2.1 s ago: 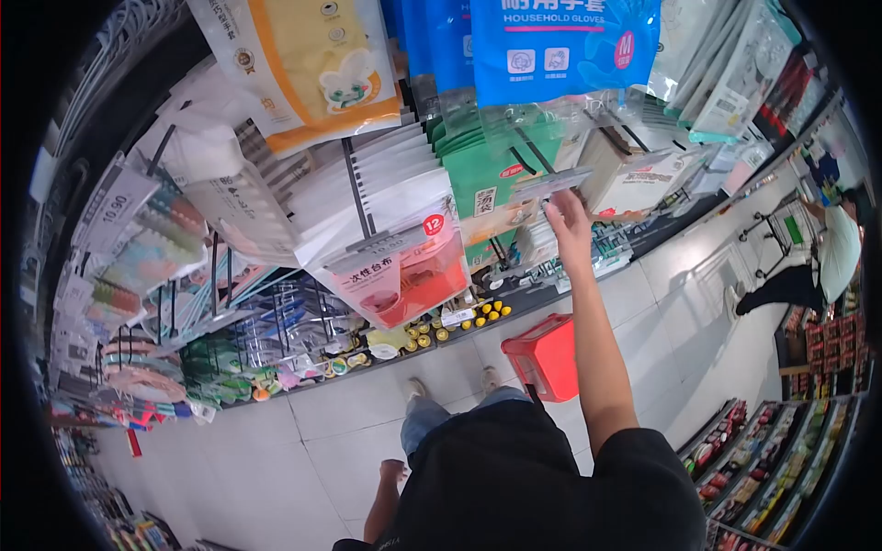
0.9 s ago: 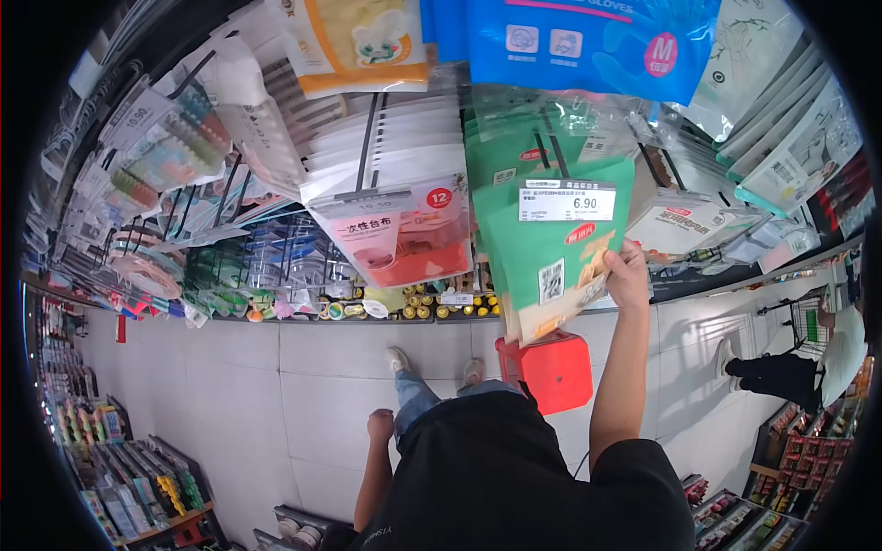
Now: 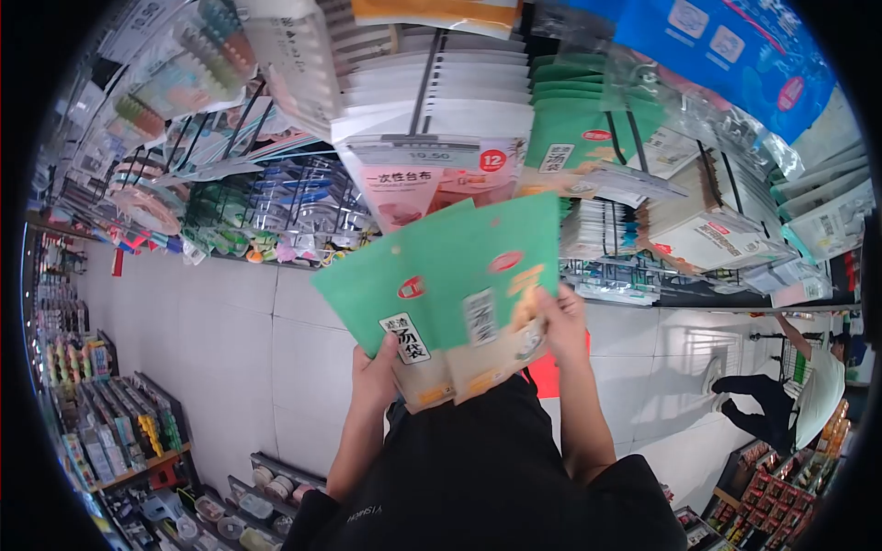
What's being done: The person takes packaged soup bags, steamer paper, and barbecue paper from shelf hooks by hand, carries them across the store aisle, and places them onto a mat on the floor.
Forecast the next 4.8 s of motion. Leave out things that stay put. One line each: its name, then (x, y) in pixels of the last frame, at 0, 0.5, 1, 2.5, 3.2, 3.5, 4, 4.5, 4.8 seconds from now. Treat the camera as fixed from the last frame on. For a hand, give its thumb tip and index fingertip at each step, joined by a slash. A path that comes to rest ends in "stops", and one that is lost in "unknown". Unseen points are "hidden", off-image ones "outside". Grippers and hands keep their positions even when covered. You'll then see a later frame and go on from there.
bunch of green soup bag packets: (448, 303) (434, 313) (414, 326) (203, 391) (193, 377) (172, 353) (150, 320) (136, 322) (115, 334)
left hand: (389, 333)/(402, 325) (353, 325)/(374, 320) (323, 350)/(347, 342) (187, 407)/(197, 398) (179, 394)/(193, 382) (166, 374)/(174, 369) (147, 342)/(153, 338) (137, 348)/(142, 343) (113, 356)/(117, 351)
right hand: (539, 291)/(530, 286) (549, 289)/(531, 286) (542, 288)/(517, 285) (204, 365)/(207, 364) (196, 385)/(199, 378) (174, 351)/(176, 346) (147, 306)/(150, 304) (133, 312)/(135, 311) (117, 339)/(120, 338)

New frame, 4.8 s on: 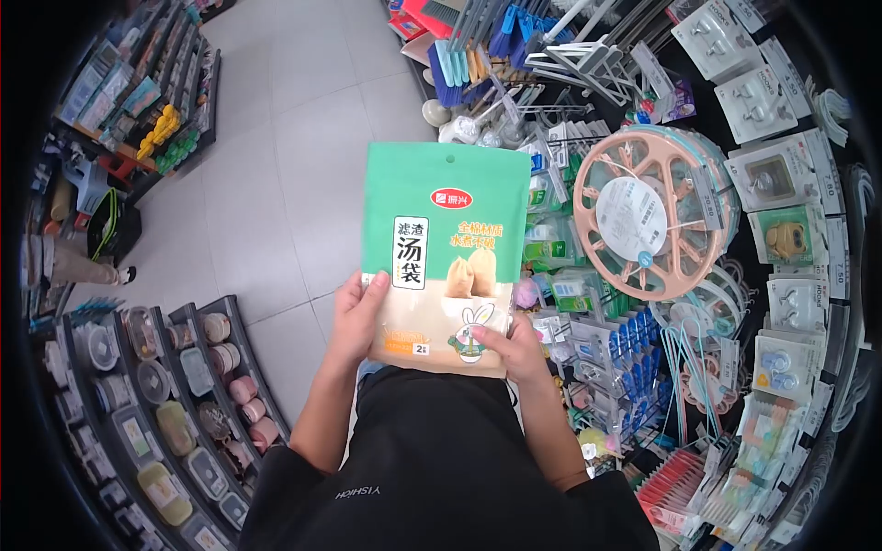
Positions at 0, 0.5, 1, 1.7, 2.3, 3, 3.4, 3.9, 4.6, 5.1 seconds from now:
bunch of green soup bag packets: (444, 258) (388, 187) (358, 58) (394, 10) outside outside outside outside outside outside
left hand: (382, 274)/(396, 272) (339, 216)/(351, 213) (321, 85)/(328, 87) (360, 21)/(374, 29) outside outside outside/(282, 1) outside outside outside
right hand: (477, 328)/(469, 315) (423, 248)/(418, 238) (399, 67)/(394, 62) (410, 3)/(408, 3) outside outside outside outside outside outside

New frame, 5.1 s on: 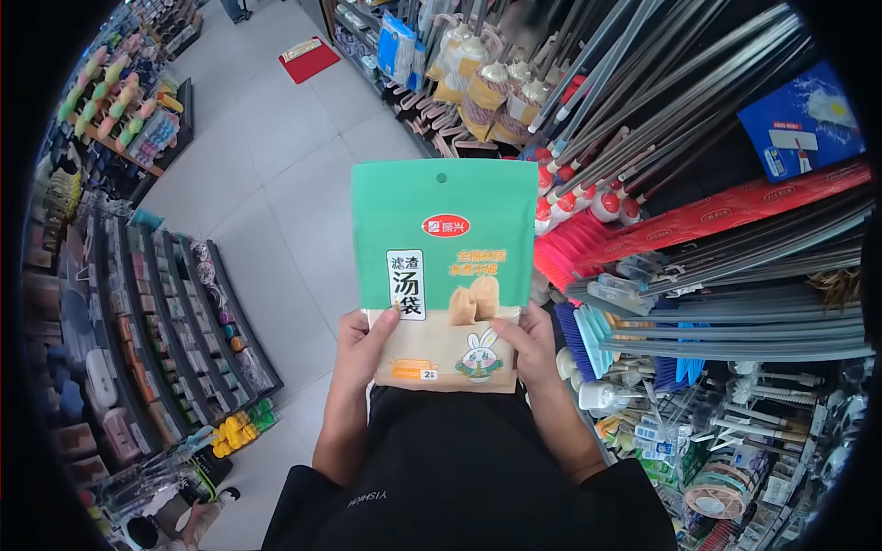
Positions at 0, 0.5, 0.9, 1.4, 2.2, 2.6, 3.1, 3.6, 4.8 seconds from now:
bunch of green soup bag packets: (444, 275) (352, 212) (313, 114) (323, 62) (271, 34) (245, 40) (255, 20) outside outside
left hand: (390, 310)/(404, 314) (311, 251)/(326, 255) (269, 151)/(290, 156) (279, 84)/(302, 90) (235, 52)/(248, 59) (212, 61)/(228, 64) (225, 37)/(238, 39) (254, 1)/(266, 5) outside
right hand: (497, 321)/(491, 298) (399, 235)/(394, 221) (357, 118)/(352, 113) (357, 58)/(353, 56) (286, 32)/(285, 33) (262, 35)/(261, 37) (272, 15)/(270, 17) outside outside

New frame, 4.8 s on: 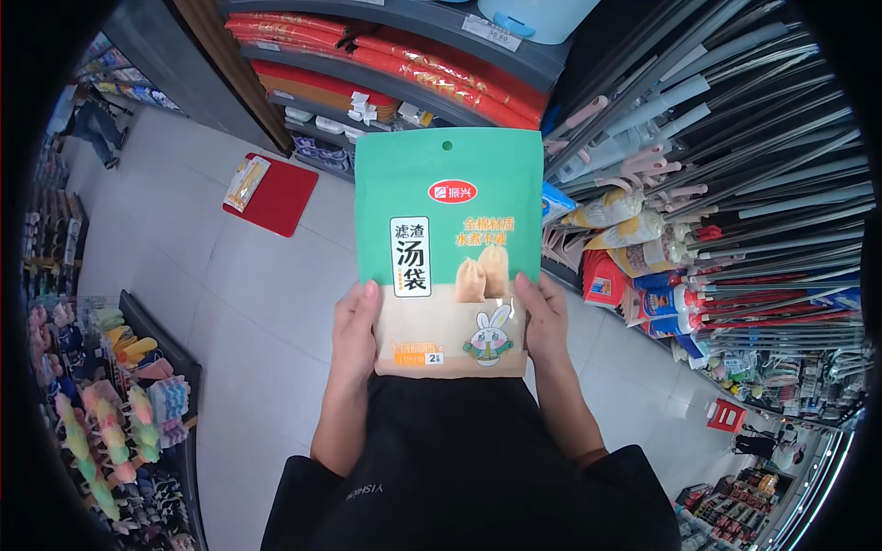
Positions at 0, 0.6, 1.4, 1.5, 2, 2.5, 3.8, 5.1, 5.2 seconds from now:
bunch of green soup bag packets: (449, 252) (440, 267) (469, 273) (469, 274) (459, 269) (450, 263) (444, 265) (353, 346) (353, 341)
left hand: (369, 280)/(396, 278) (360, 314)/(372, 301) (387, 316)/(397, 301) (388, 315)/(398, 301) (379, 314)/(388, 298) (372, 310)/(381, 293) (367, 316)/(377, 300) (333, 330)/(418, 352) (343, 326)/(420, 351)
right hand: (522, 277)/(504, 272) (516, 299)/(497, 292) (537, 306)/(519, 297) (536, 307)/(518, 298) (528, 302)/(511, 294) (520, 291)/(504, 279) (518, 301)/(505, 286) (486, 382)/(462, 352) (482, 380)/(460, 350)

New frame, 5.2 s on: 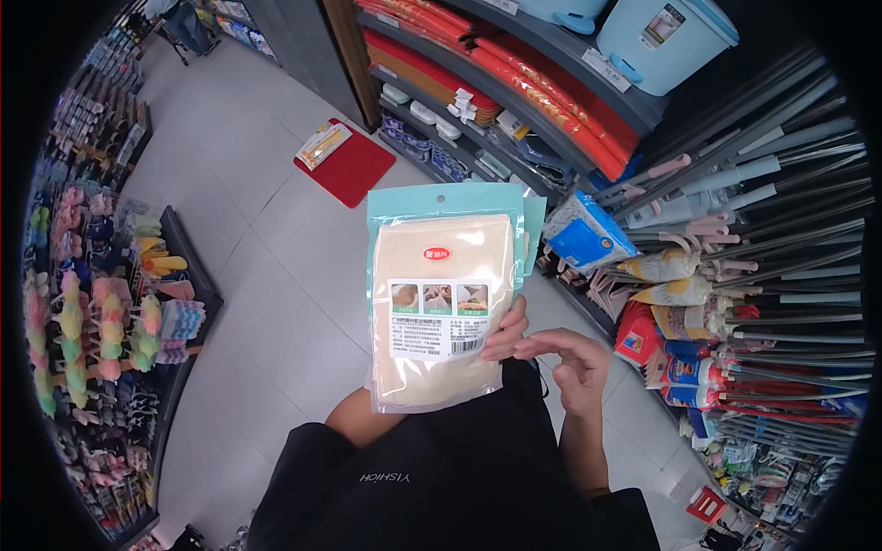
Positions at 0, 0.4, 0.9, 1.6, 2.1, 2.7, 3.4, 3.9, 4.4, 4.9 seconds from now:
bunch of green soup bag packets: (445, 295) (438, 296) (439, 293) (436, 293) (442, 295) (435, 295) (432, 300) (430, 303) (429, 307) (430, 313)
left hand: (444, 276)/(503, 325) (448, 280)/(498, 326) (456, 280)/(504, 325) (457, 280)/(501, 324) (460, 284)/(503, 329) (458, 288)/(495, 331) (457, 295)/(491, 340) (453, 298)/(484, 341) (452, 300)/(479, 344) (449, 308)/(475, 350)
right hand: (554, 365)/(537, 335) (542, 359)/(525, 331) (538, 348)/(526, 324) (532, 348)/(520, 333) (529, 350)/(520, 338) (521, 349)/(511, 336) (516, 354)/(509, 343) (515, 356)/(508, 345) unknown

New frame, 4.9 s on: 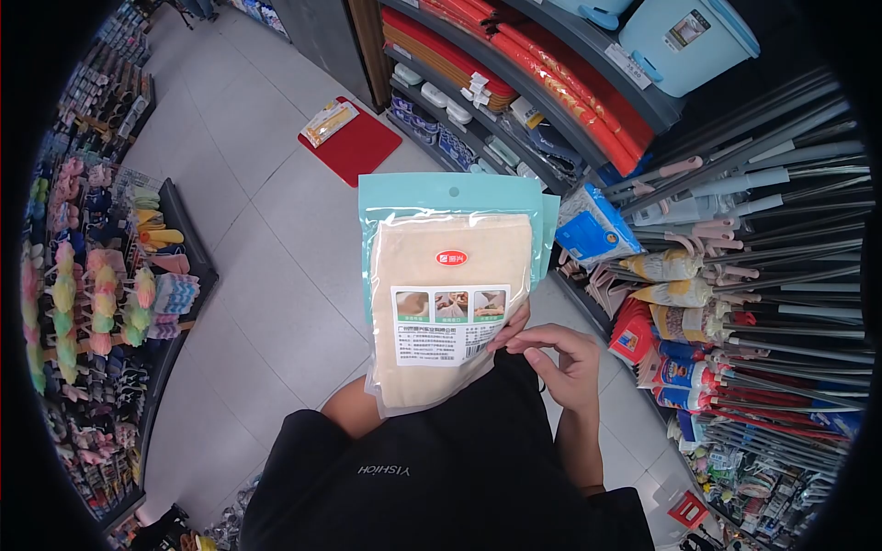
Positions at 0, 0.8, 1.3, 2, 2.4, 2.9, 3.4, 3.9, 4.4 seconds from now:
bunch of green soup bag packets: (449, 289) (454, 289) (452, 283) (512, 265) (533, 250) (503, 239) (376, 182) (280, 142) (249, 89)
left hand: (470, 284)/(493, 331) (478, 286)/(495, 334) (480, 277)/(494, 323) (454, 214)/(448, 236) (468, 230)/(476, 235) (438, 258)/(449, 256) (334, 219)/(342, 211) (262, 166)/(264, 167) (230, 107)/(237, 109)

